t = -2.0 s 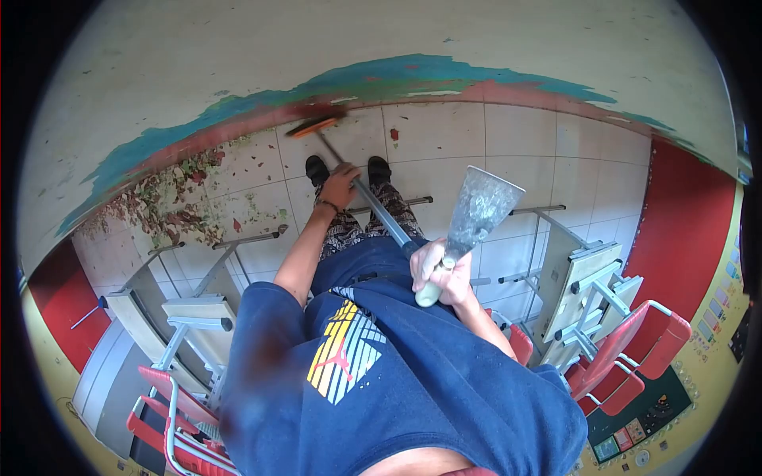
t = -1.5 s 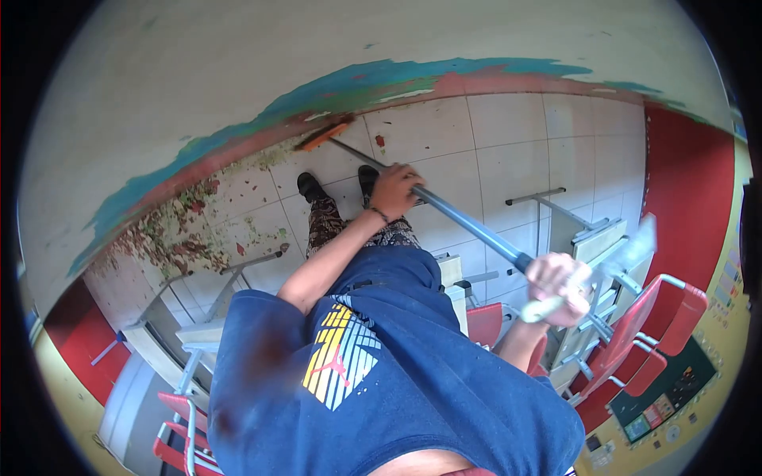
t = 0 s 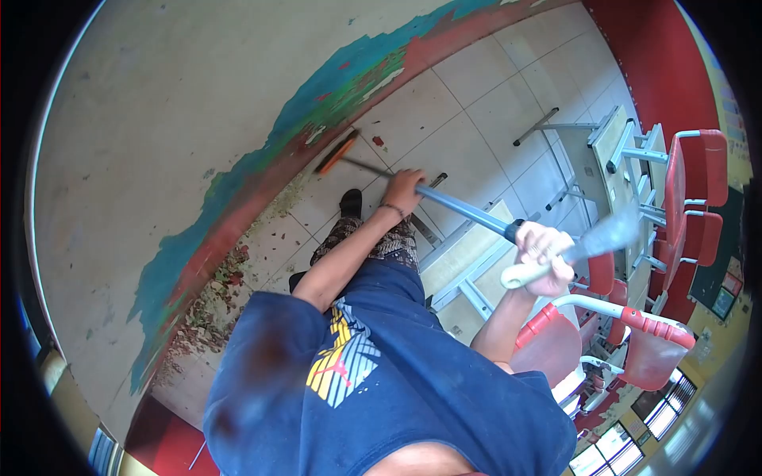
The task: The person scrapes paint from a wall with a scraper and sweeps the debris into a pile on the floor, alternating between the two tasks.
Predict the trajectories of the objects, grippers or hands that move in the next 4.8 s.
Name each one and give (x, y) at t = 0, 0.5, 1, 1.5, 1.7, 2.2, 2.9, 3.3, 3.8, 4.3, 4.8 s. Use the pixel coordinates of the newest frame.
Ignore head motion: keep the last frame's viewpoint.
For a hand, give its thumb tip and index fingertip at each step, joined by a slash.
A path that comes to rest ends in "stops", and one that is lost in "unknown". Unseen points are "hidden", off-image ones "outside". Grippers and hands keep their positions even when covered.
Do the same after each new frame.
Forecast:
broom with orange head and grey handle: (446, 201) (463, 200) (504, 190) (553, 75) (553, 75) (546, 76) (633, 59) (630, 63) (650, 75) (624, 55) (606, 75)
metal paint scraper with cream handle: (569, 253) (541, 257) (624, 238) (601, 92) (625, 80) (607, 64) (661, 69) (658, 70) (682, 85) (660, 59) (658, 70)
left hand: (418, 188)/(421, 182) (447, 183)/(453, 181) (471, 187)/(479, 177) (528, 85)/(529, 83) (511, 93)/(510, 90) (505, 100)/(498, 98) (616, 67)/(616, 67) (608, 74)/(606, 72) (624, 79)/(623, 79) (600, 60)/(600, 60) (570, 82)/(567, 80)
right hand: (555, 260)/(546, 255) (529, 248)/(524, 247) (608, 248)/(594, 244) (591, 84)/(589, 85) (618, 69)/(614, 69) (604, 60)/(601, 61) (656, 63)/(656, 63) (661, 70)/(660, 71) (681, 81)/(680, 82) (658, 59)/(656, 60) (654, 71)/(650, 71)

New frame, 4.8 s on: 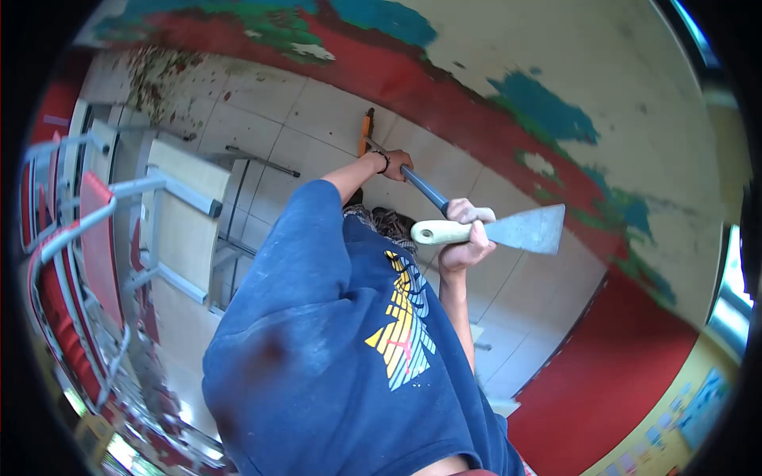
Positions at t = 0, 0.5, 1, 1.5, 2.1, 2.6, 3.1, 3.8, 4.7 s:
broom with orange head and grey handle: (417, 182) (306, 127) (284, 153) (284, 151) (304, 92) (245, 54) (159, 64) (107, 64) (119, 49)
metal paint scraper with cream handle: (491, 231) (353, 60) (278, 43) (290, 90) (276, 12) outside hidden hidden hidden
school desk with a red chair stacked on top: (185, 220) (185, 220) (185, 220) (185, 220) (185, 220) (185, 220) (185, 220) (175, 207) (158, 214)
left hand: (401, 176)/(403, 174) (330, 132)/(330, 121) (303, 165)/(300, 167) (300, 162)/(299, 156) (331, 109)/(331, 104) (276, 55)/(271, 53) (260, 147)/(263, 153) (242, 179)/(237, 180) (222, 174)/(226, 172)
right hand: (472, 215)/(464, 210) (334, 91)/(344, 105) (274, 58)/(287, 70) (286, 102)/(292, 111) (272, 25)/(282, 30) (222, 2)/(227, 15) unknown

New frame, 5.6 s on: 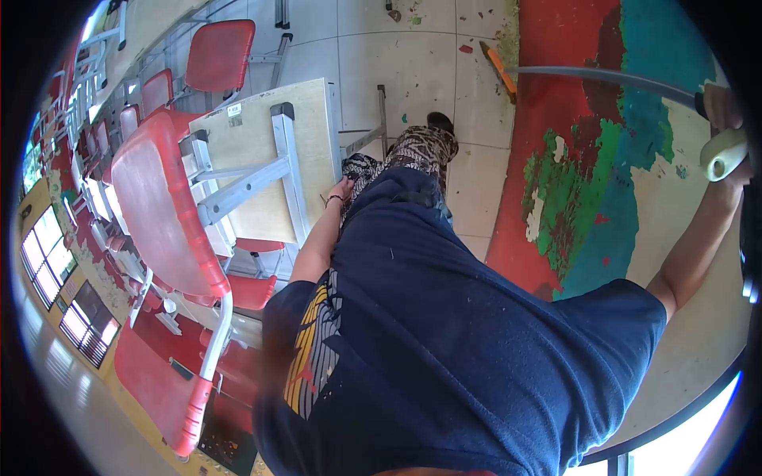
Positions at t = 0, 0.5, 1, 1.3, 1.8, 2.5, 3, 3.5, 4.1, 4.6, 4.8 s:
broom with orange head and grey handle: (601, 75) (548, 104) (445, 128) (420, 130) (453, 174) (427, 214) (462, 140) (516, 140) (495, 158) (534, 96) (563, 100)
metal paint scraper with cream handle: (729, 152) (705, 184) (660, 258) (667, 205) (626, 120) (465, 206) (577, 165) (715, 211) (562, 121) (628, 232) (683, 299)
school desk with a red chair stacked on top: (262, 167) (266, 166) (279, 165) (286, 185) stops
left hand: (344, 200)/(343, 192) (345, 197)/(343, 191) (351, 196)/(352, 189) (333, 202)/(347, 188) (464, 172)/(441, 152) (435, 204)/(429, 200) (473, 124)/(464, 122) (516, 132)/(509, 132) (483, 165)/(481, 162) (526, 72)/(526, 64) (563, 92)/(565, 82)

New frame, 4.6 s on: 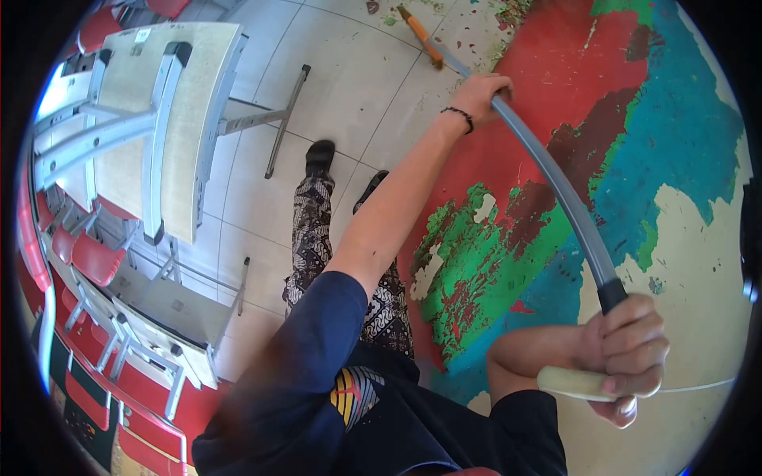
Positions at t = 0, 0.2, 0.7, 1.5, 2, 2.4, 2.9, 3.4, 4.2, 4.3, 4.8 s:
broom with orange head and grey handle: (524, 137) (560, 159) (474, 245) (536, 171) (500, 366) (431, 357) (490, 307) (541, 266) (591, 165) (611, 125) outside
metal paint scraper with cream handle: (625, 389) (641, 446) (621, 224) (578, 370) outside (495, 438) (552, 475) outside hidden hidden hidden
left hand: (503, 108)/(508, 99) (542, 148)/(553, 139) (438, 269)/(448, 263) (522, 149)/(529, 151) (481, 314)/(492, 314) (406, 340)/(416, 340) (455, 280)/(465, 282) (513, 226)/(526, 229) (529, 193)/(541, 191) (552, 158)/(563, 155) (612, 12)/(621, 12)
right hand: (622, 392)/(606, 387) (638, 464)/(635, 446) (623, 245)/(611, 254) (558, 362)/(549, 359) outside (485, 434)/(474, 428) outside/(530, 463) outside unknown

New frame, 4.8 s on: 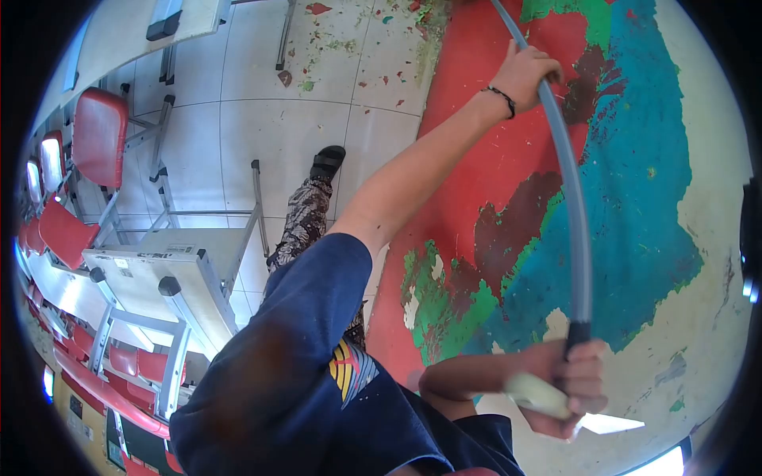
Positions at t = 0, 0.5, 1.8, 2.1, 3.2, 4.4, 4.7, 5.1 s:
broom with orange head and grey handle: (560, 137) (451, 214) (443, 108) (290, 104) (210, 182) (284, 251) (297, 216) (371, 149)
metal paint scraper with cream handle: (571, 413) (624, 402) (711, 284) (493, 131) (294, 172) (335, 221) (352, 168) (618, 147)
left hand: (538, 87)/(551, 87) (433, 187)/(442, 177) (431, 108)/(434, 88) (276, 89)/(276, 82) (210, 165)/(206, 168) (301, 230)/(298, 237) (314, 200)/(308, 206) (384, 141)/(376, 140)
right hand: (576, 413)/(567, 401) (647, 408)/(636, 395) (734, 282)/(721, 266) (492, 117)/(480, 124) (282, 157)/(287, 165) (333, 217)/(339, 222) (338, 147)/(344, 162) (633, 122)/(612, 130)

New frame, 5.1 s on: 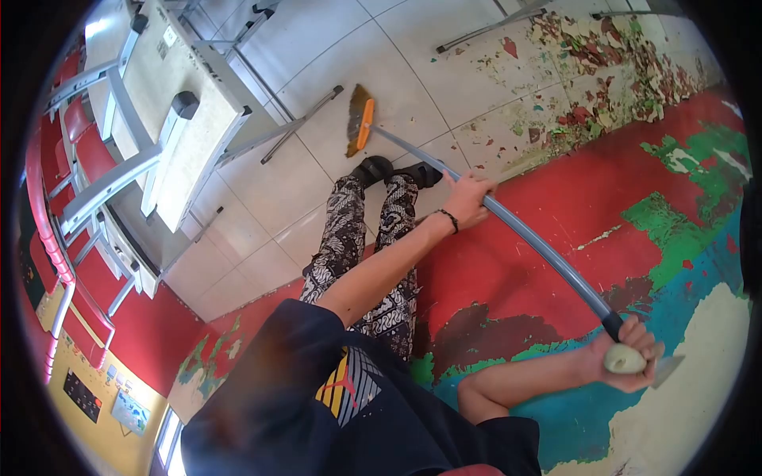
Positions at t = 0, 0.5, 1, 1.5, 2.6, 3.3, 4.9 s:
broom with orange head and grey handle: (500, 212) (606, 270) (570, 210) (627, 260) (660, 230) (464, 218) (426, 17)
metal paint scraper with cream handle: (641, 363) outside (678, 354) (649, 466) (663, 461) (601, 261) (545, 174)
left hand: (490, 204)/(487, 198) (589, 249)/(588, 243) (535, 188)/(533, 186) (607, 241)/(610, 236) (646, 219)/(636, 211) (429, 229)/(419, 225) (424, 37)/(421, 31)
right hand: (657, 358)/(646, 353) outside (691, 346)/(684, 345) (655, 472)/(654, 463) unknown

